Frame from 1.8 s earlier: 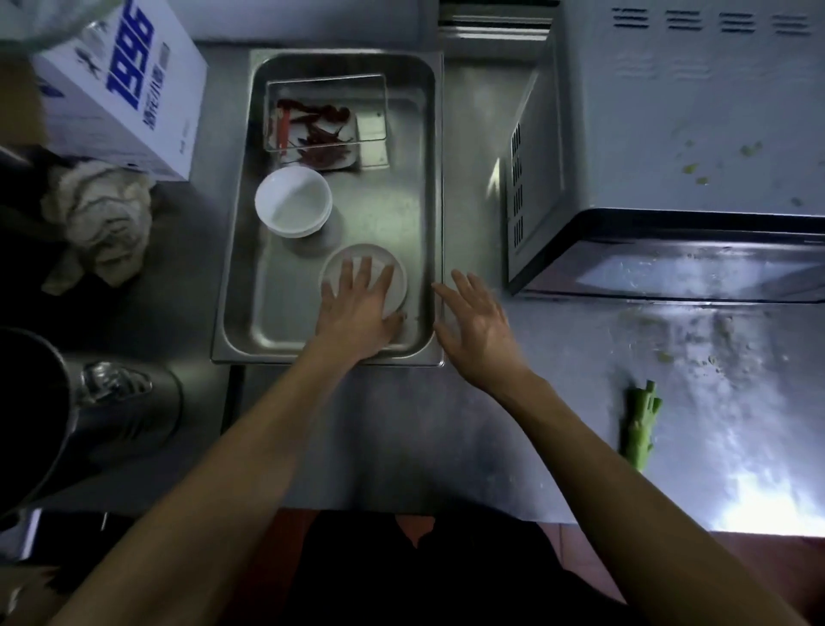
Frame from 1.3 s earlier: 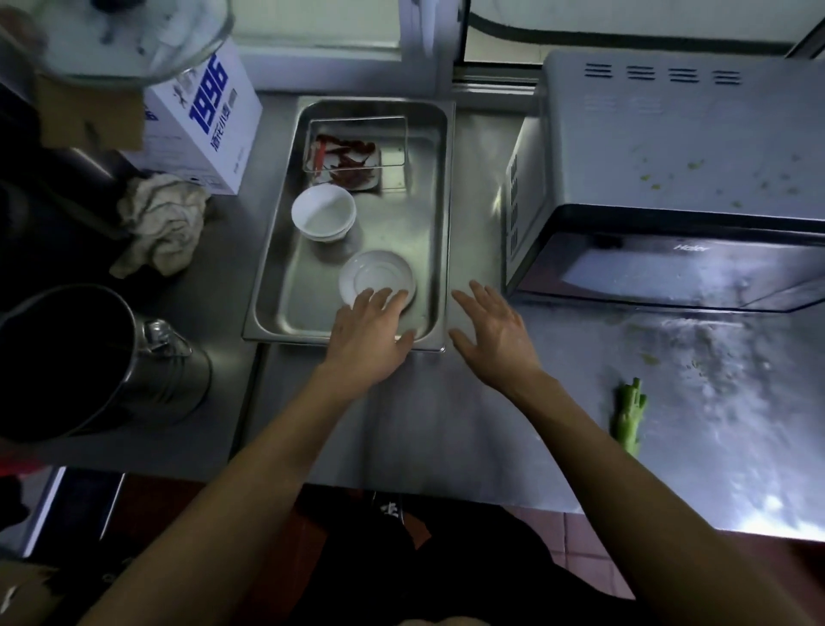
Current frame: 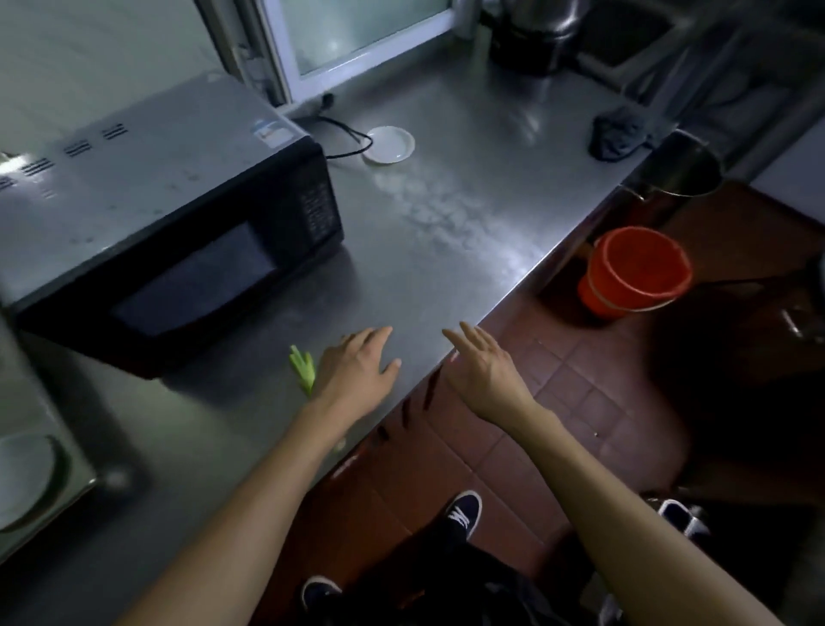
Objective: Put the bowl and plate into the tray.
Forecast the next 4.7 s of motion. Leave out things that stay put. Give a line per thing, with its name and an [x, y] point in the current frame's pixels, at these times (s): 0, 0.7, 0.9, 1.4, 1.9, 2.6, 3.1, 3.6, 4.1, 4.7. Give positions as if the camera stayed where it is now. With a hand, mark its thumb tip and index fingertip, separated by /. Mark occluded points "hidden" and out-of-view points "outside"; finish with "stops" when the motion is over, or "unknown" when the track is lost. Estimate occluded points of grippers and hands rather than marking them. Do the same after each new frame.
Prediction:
small white plate: [388, 145] [388, 145] [388, 145] [388, 145] [388, 145] [385, 142] [404, 142] [402, 145] [409, 168] [381, 284]
left hand: [396, 358]/[384, 324] [489, 286]/[479, 268] [478, 252]/[468, 236] [420, 216]/[408, 207] [402, 202]/[388, 199] [393, 162]/[381, 162] [404, 164]/[390, 164] [395, 177]/[379, 178] [395, 199]/[378, 200] [364, 328]/[342, 339]
right hand: [453, 372]/[449, 332] [535, 303]/[535, 269] [526, 269]/[523, 241] [462, 216]/[457, 190] [425, 188]/[419, 164] [402, 172]/[393, 157] [417, 173]/[406, 151] [394, 174]/[379, 143] [403, 196]/[385, 163] [396, 324]/[352, 283]

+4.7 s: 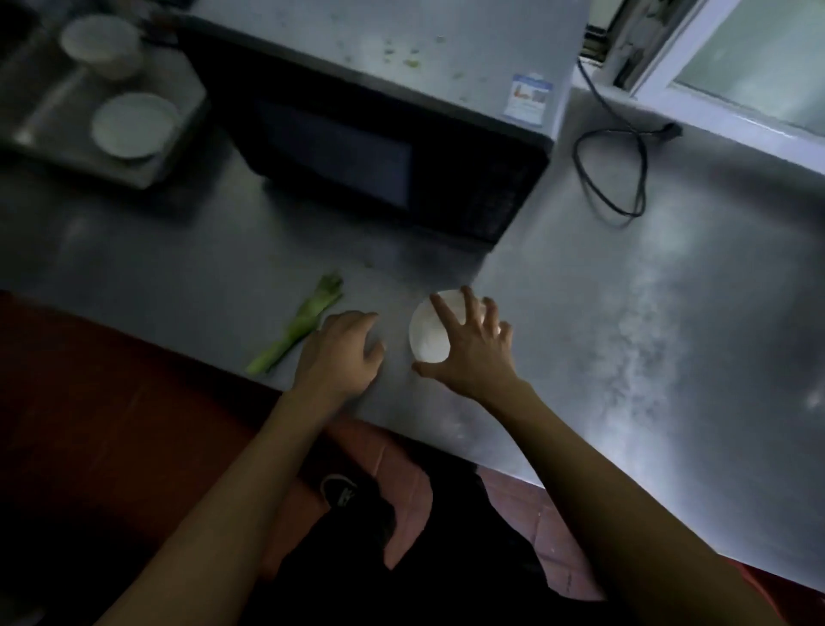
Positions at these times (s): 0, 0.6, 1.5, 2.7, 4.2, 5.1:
small white plate: [450, 330] [371, 343] [265, 288] [95, 129] [149, 125] [149, 125]
green vegetable stalk: [298, 327] [296, 329] [175, 279] outside [104, 76] [67, 52]
left hand: [383, 341]/[370, 320] [284, 347]/[288, 331] [170, 304]/[170, 276] outside [104, 101]/[123, 87] [106, 112]/[126, 103]
right hand: [414, 370]/[438, 297] [335, 386]/[359, 311] [233, 336]/[245, 261] [48, 161]/[75, 95] [111, 117]/[136, 80] [122, 135]/[156, 115]

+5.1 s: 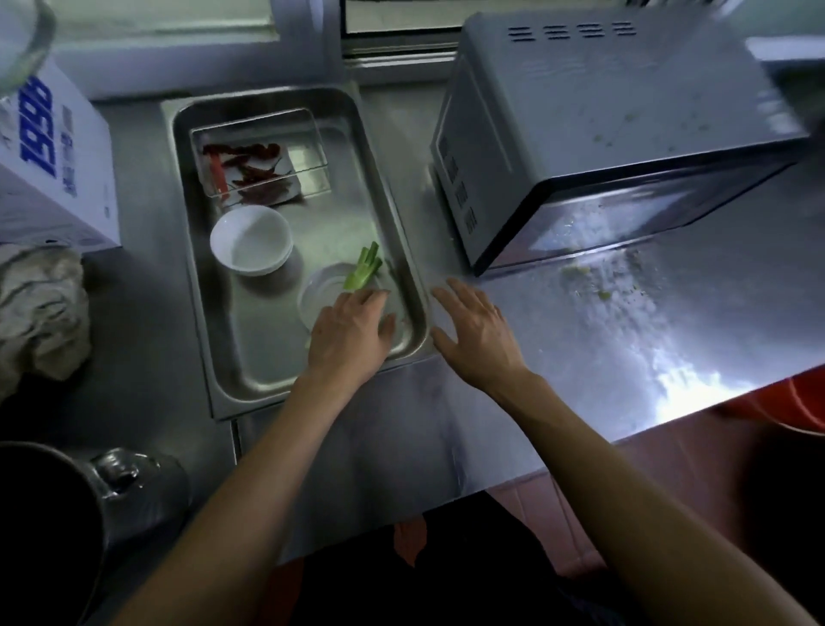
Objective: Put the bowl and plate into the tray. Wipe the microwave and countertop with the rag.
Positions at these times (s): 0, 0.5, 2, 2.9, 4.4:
green vegetable stalk: [353, 284] [347, 305] stops
left hand: [392, 317]/[384, 296] [543, 368]/[540, 336] outside outside outside
right hand: [433, 326]/[437, 289] [604, 391]/[613, 352] outside outside outside

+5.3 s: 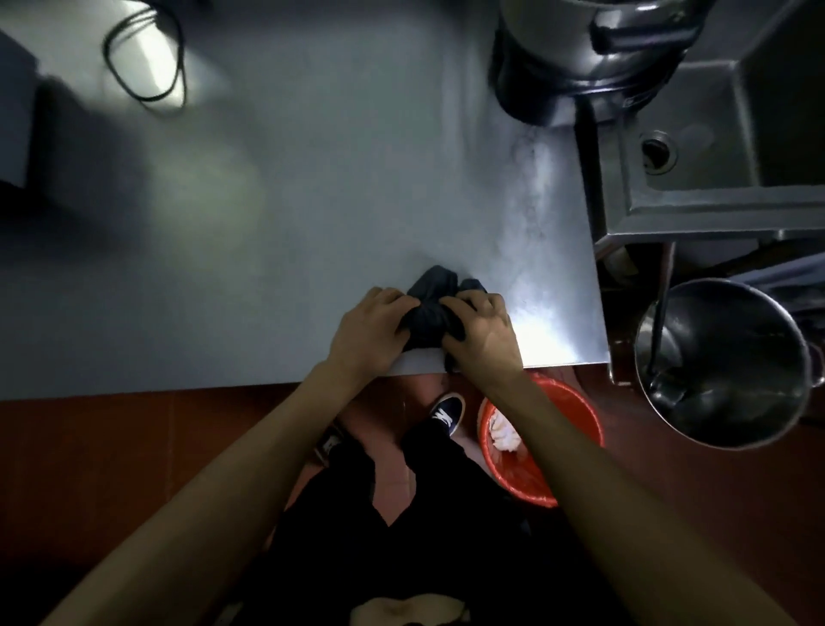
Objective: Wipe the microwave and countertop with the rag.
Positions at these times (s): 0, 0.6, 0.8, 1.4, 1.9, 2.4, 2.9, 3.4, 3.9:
dark gray rag: [437, 310] [187, 307] [29, 343] outside outside outside outside outside outside
left hand: [401, 330]/[412, 307] [141, 346]/[143, 309] outside outside outside outside outside outside outside
right hand: [450, 342]/[447, 305] [218, 336]/[204, 287] [75, 366]/[47, 315] outside outside outside outside outside outside

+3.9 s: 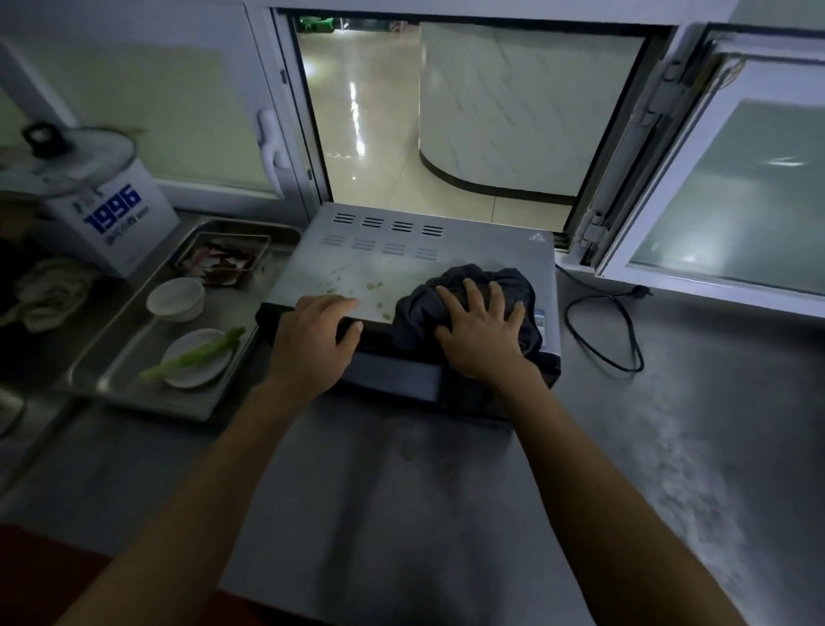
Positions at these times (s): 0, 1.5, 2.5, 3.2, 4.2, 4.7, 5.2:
dark gray rag: [464, 314] [484, 306] [362, 265] [382, 328] [513, 366] [429, 359] [323, 358]
left hand: [353, 327]/[348, 307] [389, 310]/[397, 298] [261, 292]/[268, 283] [297, 309]/[311, 293] [432, 347]/[450, 329] [331, 331]/[365, 320] [271, 328]/[313, 314]
right hand: [437, 323]/[441, 282] [464, 313]/[478, 282] [331, 274]/[351, 242] [365, 351]/[386, 315] [480, 384]/[547, 379] [391, 368]/[446, 373] [291, 364]/[340, 362]

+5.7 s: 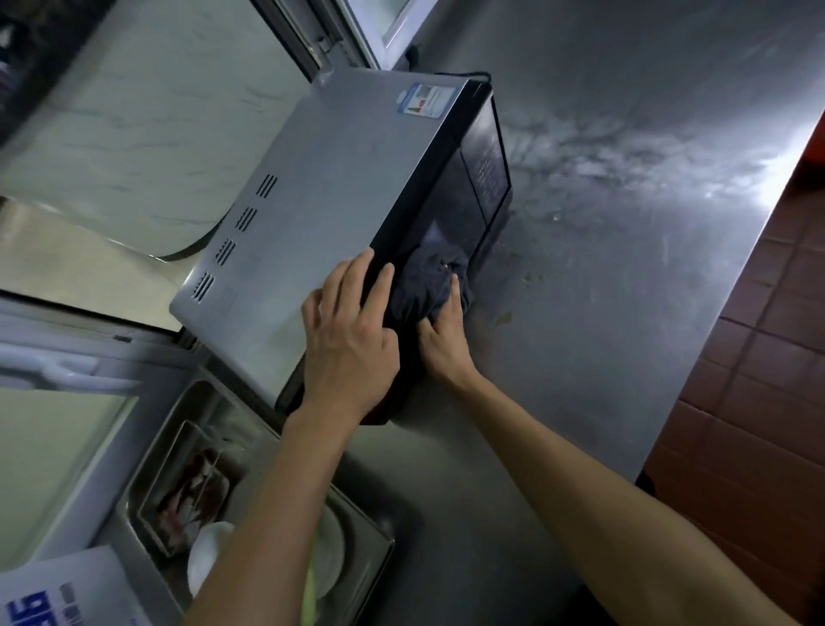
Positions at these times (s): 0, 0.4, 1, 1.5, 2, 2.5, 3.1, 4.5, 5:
dark gray rag: [431, 280] [485, 178] [448, 264] [472, 396] [466, 417] [446, 425] [436, 384] [537, 261] [479, 377]
left hand: [376, 329]/[382, 270] [428, 237]/[429, 183] [404, 324]/[405, 262] [433, 480]/[424, 429] [473, 478]/[457, 438] [463, 485]/[444, 455] [460, 432]/[429, 405] [571, 315]/[534, 281] [523, 447]/[480, 403]
right hand: [420, 313]/[438, 269] [474, 203]/[492, 171] [458, 285]/[455, 254] [484, 419]/[454, 380] [500, 435]/[481, 404] [484, 453]/[465, 420] [455, 391]/[436, 365] [571, 271]/[558, 267] [510, 389]/[493, 371]

